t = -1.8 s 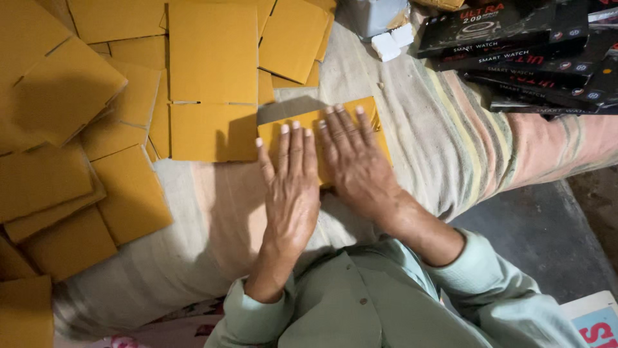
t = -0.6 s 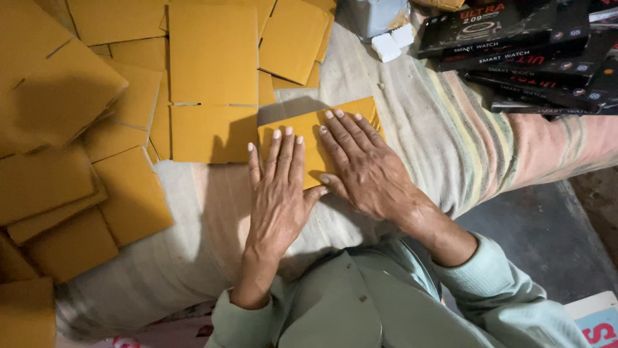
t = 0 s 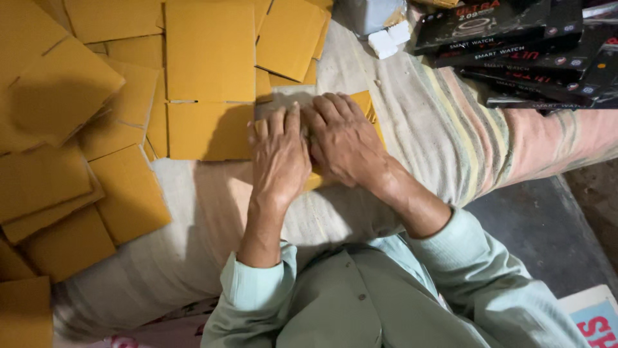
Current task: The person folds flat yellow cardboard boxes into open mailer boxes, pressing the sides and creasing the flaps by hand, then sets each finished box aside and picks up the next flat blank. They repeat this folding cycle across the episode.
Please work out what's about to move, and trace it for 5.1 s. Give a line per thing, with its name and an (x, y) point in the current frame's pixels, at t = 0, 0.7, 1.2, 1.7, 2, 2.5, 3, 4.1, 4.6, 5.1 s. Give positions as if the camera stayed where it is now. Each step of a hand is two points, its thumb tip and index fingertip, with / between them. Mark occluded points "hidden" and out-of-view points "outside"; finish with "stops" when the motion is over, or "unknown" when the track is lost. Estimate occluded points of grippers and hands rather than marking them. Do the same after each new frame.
left hand: (305, 131)/(295, 106) (301, 132)/(299, 121) (303, 120)/(295, 126) (303, 125)/(296, 124) (302, 121)/(292, 123) (309, 125)/(302, 122) (305, 118)/(290, 122) (296, 113)/(288, 119) (334, 189)/(305, 129) (311, 198)/(284, 141)
right hand: (309, 139)/(309, 108) (311, 133)/(314, 118) (308, 121)/(323, 116) (306, 121)/(323, 115) (307, 119)/(323, 114) (312, 120)/(327, 115) (310, 114)/(330, 112) (304, 155)/(306, 108) (327, 166)/(318, 113) (344, 164)/(338, 115)

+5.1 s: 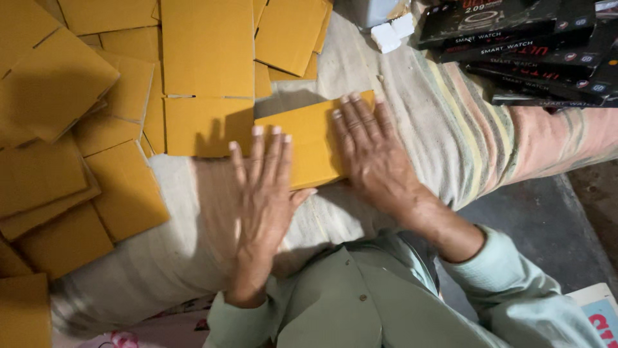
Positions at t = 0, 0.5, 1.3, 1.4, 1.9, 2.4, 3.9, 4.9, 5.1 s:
left hand: (311, 195)/(283, 138) (306, 189)/(276, 142) (305, 126)/(286, 97) (297, 128)/(282, 101) (288, 129)/(274, 106) (300, 132)/(275, 106) (293, 114)/(276, 122) (290, 108)/(279, 115) (293, 113)/(278, 124)
right hand: (344, 162)/(338, 111) (347, 175)/(353, 115) (328, 121)/(333, 89) (340, 113)/(344, 89) (339, 115)/(346, 84) (332, 125)/(342, 89) (331, 106)/(349, 103) (328, 109)/(344, 103) (321, 118)/(335, 94)

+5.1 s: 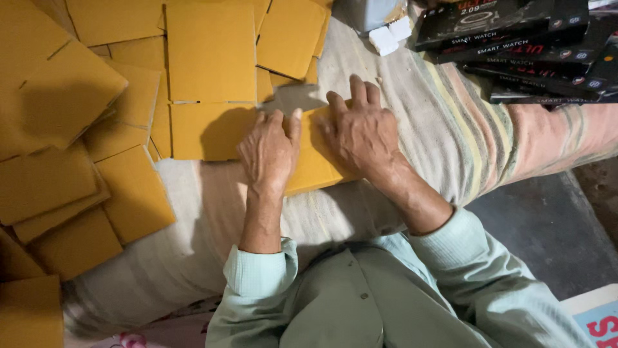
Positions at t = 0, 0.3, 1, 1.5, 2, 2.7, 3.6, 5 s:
left hand: (295, 116)/(280, 128) (292, 118)/(277, 122) (310, 155)/(275, 120) (299, 136)/(275, 117) (286, 144)/(275, 118) (295, 141)/(276, 116) (301, 142)/(276, 115) (303, 147)/(274, 120)
right hand: (322, 120)/(335, 97) (322, 136)/(337, 95) (330, 138)/(336, 96) (331, 131)/(336, 100) (344, 132)/(340, 101) (334, 134)/(339, 101) (330, 131)/(338, 102) (324, 140)/(341, 103)

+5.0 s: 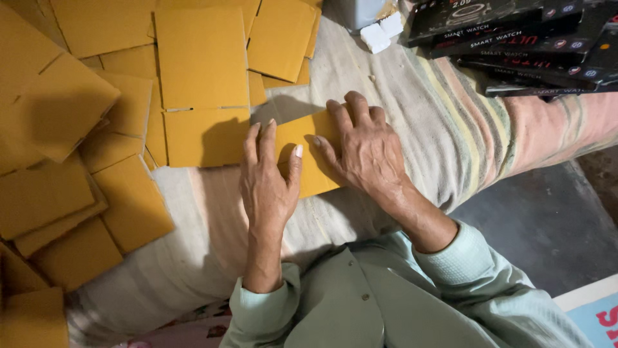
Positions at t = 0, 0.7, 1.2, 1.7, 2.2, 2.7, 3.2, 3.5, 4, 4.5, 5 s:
yellow cardboard box: (317, 154) (315, 153) (313, 153) (315, 153) (316, 154) (317, 155) (317, 155) (316, 156) (316, 156) (321, 158) (305, 130)
left hand: (299, 149)/(269, 123) (287, 146)/(273, 121) (284, 144)/(272, 120) (298, 125)/(281, 129) (297, 129)/(288, 123) (301, 131)/(286, 124) (302, 130)/(286, 117) (304, 136)/(274, 112) (287, 151)/(247, 135) (282, 169)/(270, 142) (263, 184)/(233, 139)
right hand: (319, 141)/(334, 103) (338, 130)/(334, 102) (332, 123)/(338, 107) (328, 121)/(339, 110) (322, 130)/(339, 114) (327, 127)/(339, 114) (322, 131)/(327, 99) (326, 130)/(334, 96) (332, 127)/(364, 78) (357, 138)/(362, 101) (353, 172)/(354, 103)

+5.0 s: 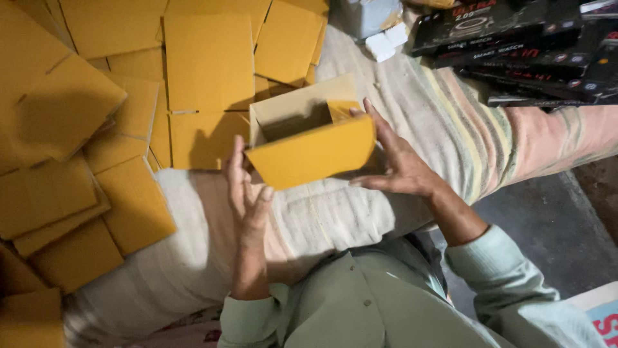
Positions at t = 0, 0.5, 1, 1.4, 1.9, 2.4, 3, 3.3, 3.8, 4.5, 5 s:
yellow cardboard box: (309, 135) (328, 169) (324, 165) (322, 168) (326, 170) (323, 173) stops
left hand: (267, 188)/(238, 143) (306, 220)/(270, 174) (292, 180)/(262, 155) (293, 182)/(267, 145) (302, 196)/(280, 162) (304, 198)/(282, 164) (309, 191)/(274, 160) (331, 152)/(310, 124) (288, 156)/(278, 155) (307, 163)/(291, 134) (293, 163)/(280, 141)
right hand: (355, 177)/(358, 110) (370, 211)/(364, 200) (360, 160)/(366, 121) (353, 169)/(346, 127) (288, 184)/(289, 143) (325, 141)/(335, 107) (318, 156)/(321, 120) (333, 149)/(335, 115) (339, 148)/(338, 116) (321, 153)/(329, 118) (331, 143)/(336, 113)

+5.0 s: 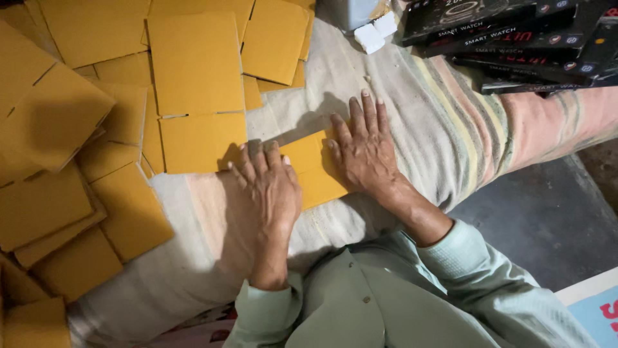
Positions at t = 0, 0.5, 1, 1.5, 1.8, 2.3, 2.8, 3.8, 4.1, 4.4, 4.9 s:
left hand: (288, 161)/(274, 139) (301, 146)/(295, 148) (300, 147)/(294, 143) (307, 148)/(301, 147) (305, 150)/(300, 144) (301, 150)/(297, 147) (297, 151)/(293, 146) (300, 149)/(295, 143) (301, 153)/(295, 144) (298, 152)/(292, 141) (306, 154)/(296, 126)
right hand: (325, 139)/(329, 109) (304, 141)/(315, 133) (312, 138)/(319, 130) (308, 144)/(321, 135) (310, 143)/(320, 135) (319, 138)/(325, 125) (305, 150)/(315, 143) (307, 151)/(318, 142) (308, 150)/(315, 141) (316, 142)/(321, 131) (311, 143)/(319, 126)

